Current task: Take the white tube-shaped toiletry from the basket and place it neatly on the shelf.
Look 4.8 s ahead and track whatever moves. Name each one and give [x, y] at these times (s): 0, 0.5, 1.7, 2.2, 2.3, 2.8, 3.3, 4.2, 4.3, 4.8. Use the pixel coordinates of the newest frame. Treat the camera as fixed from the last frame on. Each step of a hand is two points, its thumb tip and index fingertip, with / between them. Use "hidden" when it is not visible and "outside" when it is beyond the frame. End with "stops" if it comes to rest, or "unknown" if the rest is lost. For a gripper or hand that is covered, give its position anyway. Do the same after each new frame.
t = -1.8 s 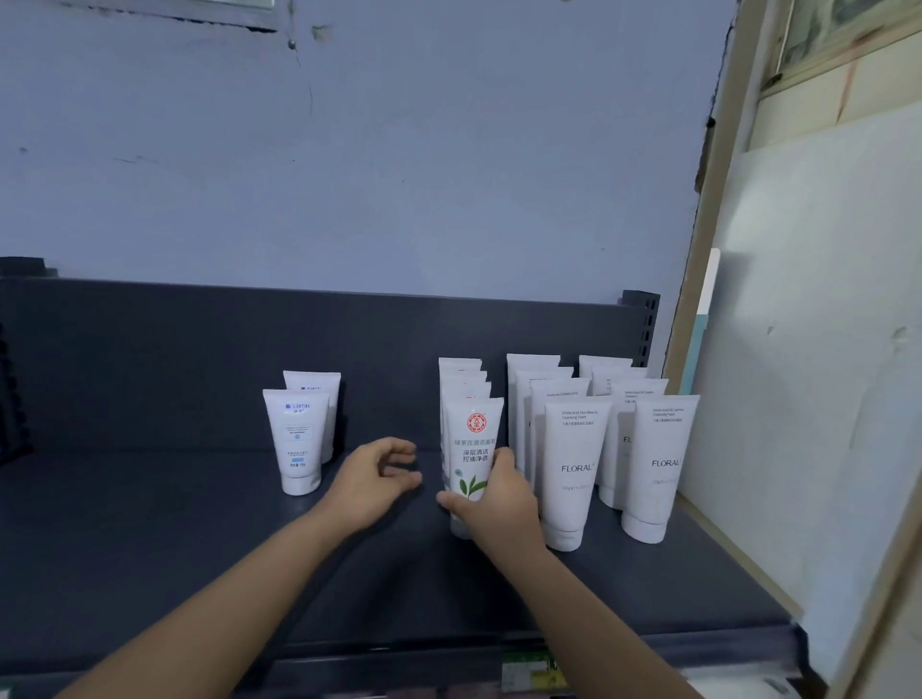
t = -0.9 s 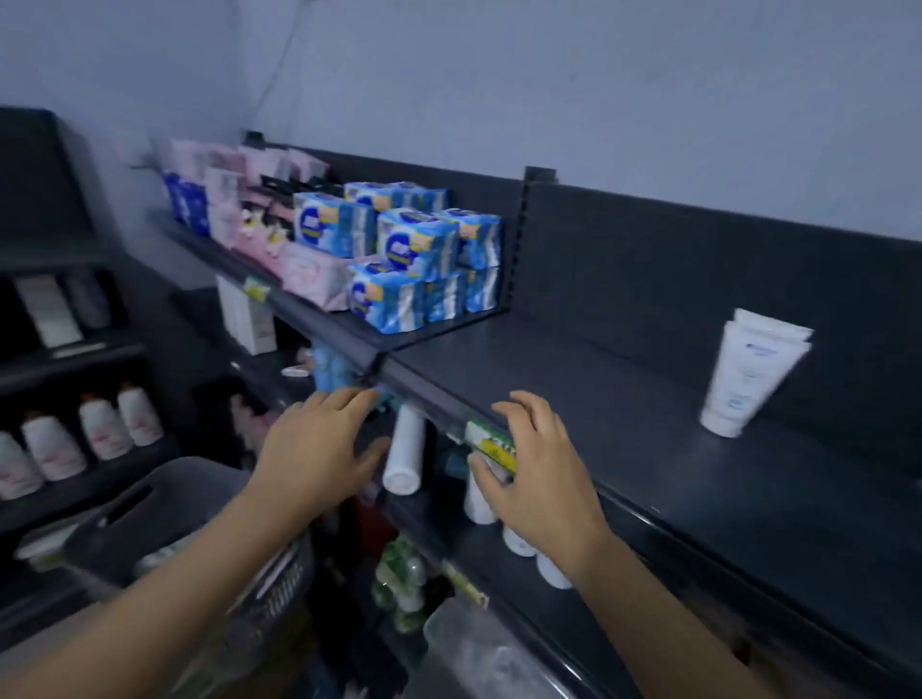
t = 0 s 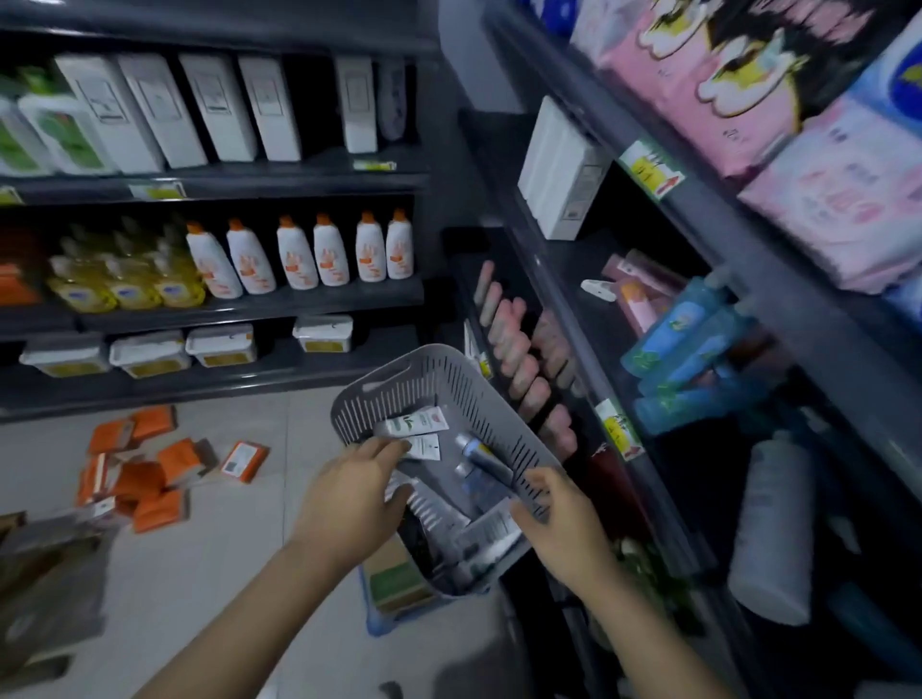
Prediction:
white tube with green leaves and red logo: [483, 532] [483, 532] [480, 510] [428, 435] [425, 437] [413, 423] [443, 309] hidden hidden hidden
white tube with green leaves and red logo: [490, 556] [490, 556] hidden [467, 537] [468, 527] [475, 474] [540, 356] hidden hidden hidden
left hand: [408, 488]/[409, 444] [433, 490]/[432, 464] [479, 537]/[473, 530] [434, 431]/[436, 438] [434, 438]/[434, 438] [437, 435]/[420, 429] [460, 342]/[456, 316] unknown
right hand: [511, 505]/[521, 481] [486, 480]/[502, 467] [499, 463]/[503, 461] [455, 506]/[464, 521] unknown

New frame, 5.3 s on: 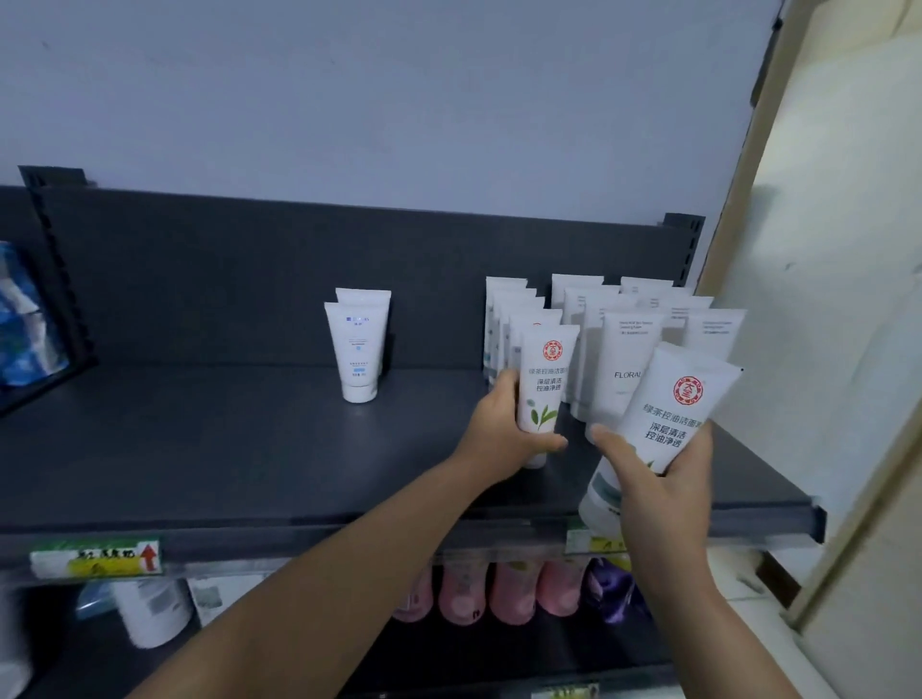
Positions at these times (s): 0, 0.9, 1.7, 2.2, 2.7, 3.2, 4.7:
white tube with green leaves and red logo: [545, 392] [519, 378] stops
white tube with green leaves and red logo: [657, 437] [552, 411] hidden hidden hidden hidden hidden
left hand: [566, 441]/[535, 392] [470, 432]/[457, 375] outside unknown
right hand: [594, 426]/[643, 407] [497, 416]/[559, 388] outside outside outside outside outside

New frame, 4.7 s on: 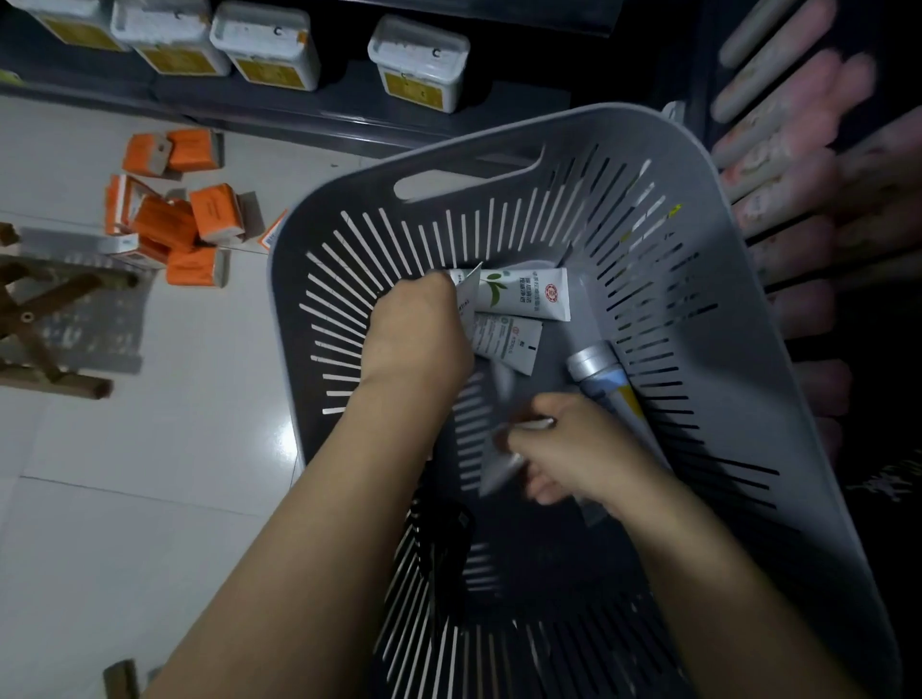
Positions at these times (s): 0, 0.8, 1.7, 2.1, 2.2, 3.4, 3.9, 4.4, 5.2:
white tube with blue logo: [507, 440] [461, 416] hidden hidden hidden hidden hidden hidden hidden
right hand: [494, 429]/[505, 434] [440, 449]/[455, 399] unknown

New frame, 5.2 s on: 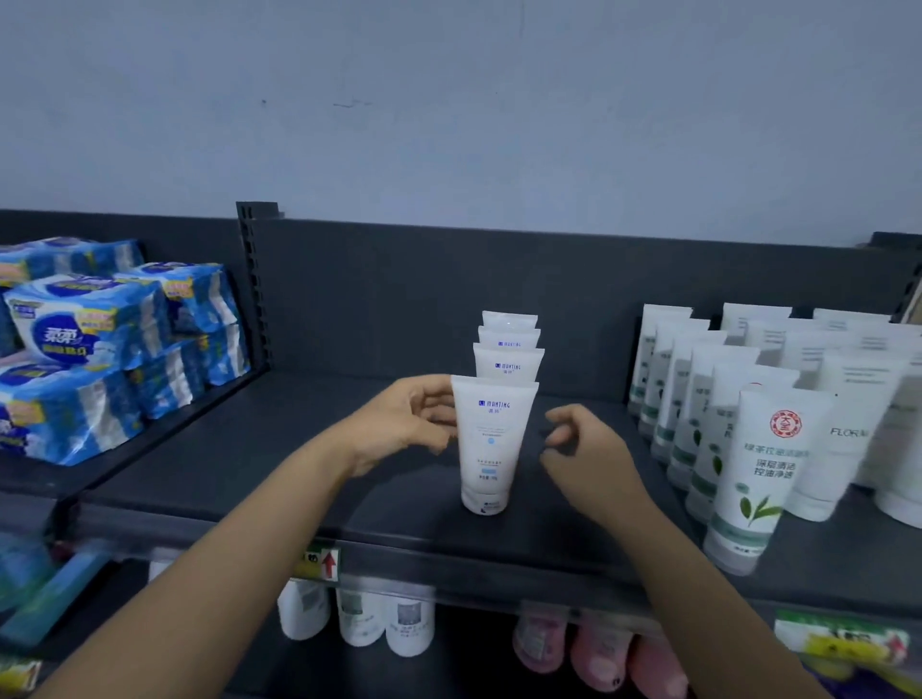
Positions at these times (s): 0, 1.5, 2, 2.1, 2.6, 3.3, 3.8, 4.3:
white tube with blue logo: [507, 366] [501, 368] [519, 373] [521, 373] [519, 373] [536, 416] [528, 389] [505, 367]
white tube with blue logo: [491, 442] [494, 445] [497, 443] [496, 443] [497, 442] [495, 443] [496, 443] [510, 435]
left hand: [446, 452]/[482, 401] [472, 432]/[474, 394] [500, 483]/[513, 430] [499, 482]/[513, 431] [502, 482]/[512, 428] [504, 482]/[511, 430] [500, 479]/[509, 427] [494, 479]/[483, 423]
right hand: [543, 455]/[543, 424] [500, 413]/[504, 395] [519, 417]/[532, 423] [509, 418]/[529, 414] [484, 404]/[509, 393] [557, 355]/[484, 382] [509, 387]/[506, 380] [583, 325]/[550, 356]

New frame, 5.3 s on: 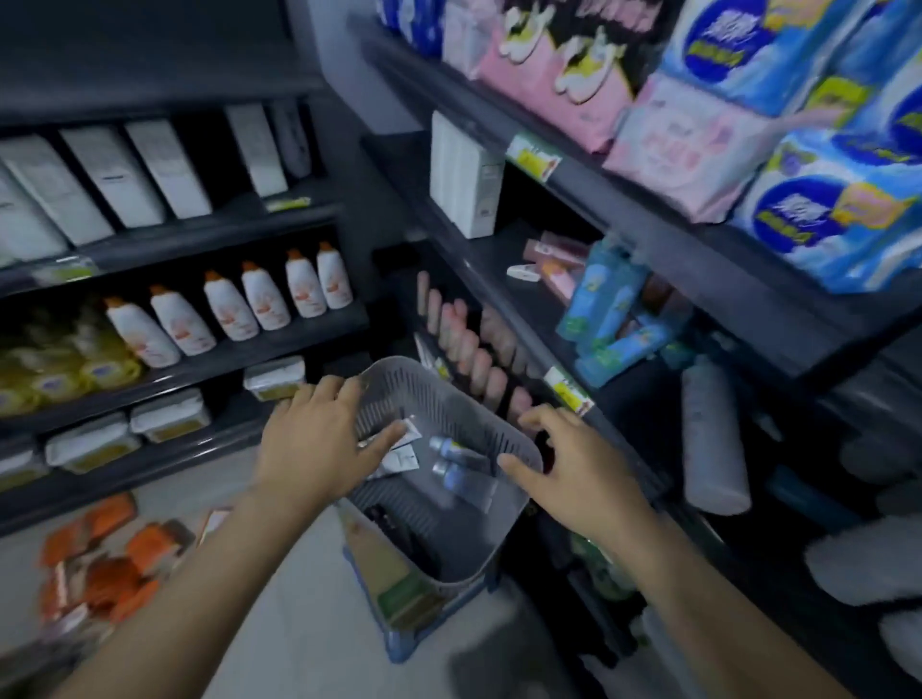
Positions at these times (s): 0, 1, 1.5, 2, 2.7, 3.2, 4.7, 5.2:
white tube with green leaves and red logo: [403, 434] [399, 440] [381, 393] [368, 404] [394, 385] [628, 267] hidden hidden
white tube with green leaves and red logo: [396, 461] [396, 461] [378, 482] [398, 471] [437, 438] [711, 368] hidden hidden
left hand: [407, 422]/[357, 392] [390, 454]/[380, 442] [389, 408]/[367, 400] [379, 419]/[358, 414] [414, 389]/[389, 384] [645, 307]/[650, 262] unknown
right hand: [498, 451]/[514, 422] [410, 472]/[419, 474] [378, 457]/[404, 454] [387, 454]/[422, 454] [420, 438]/[438, 428] [659, 358]/[723, 345] unknown

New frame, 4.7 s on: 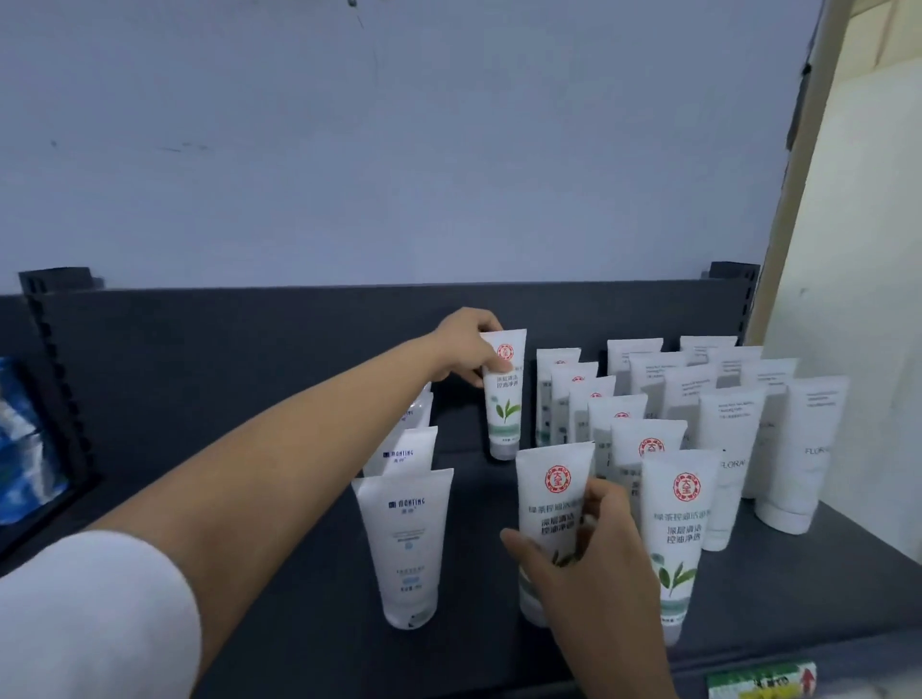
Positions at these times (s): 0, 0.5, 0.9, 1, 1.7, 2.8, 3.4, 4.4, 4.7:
white tube with green leaves and red logo: [503, 393] [490, 402] [483, 403] [480, 394] [479, 384] hidden hidden hidden hidden
white tube with green leaves and red logo: [553, 526] [548, 521] [521, 447] [509, 438] [500, 414] hidden hidden hidden hidden
left hand: [505, 370]/[501, 350] [496, 385]/[489, 360] [494, 384]/[483, 362] [490, 376]/[478, 352] [332, 415]/[300, 382] unknown
right hand: [498, 539]/[563, 495] [489, 539]/[545, 502] [488, 449]/[521, 430] [477, 440]/[512, 422] [476, 425]/[508, 389] unknown

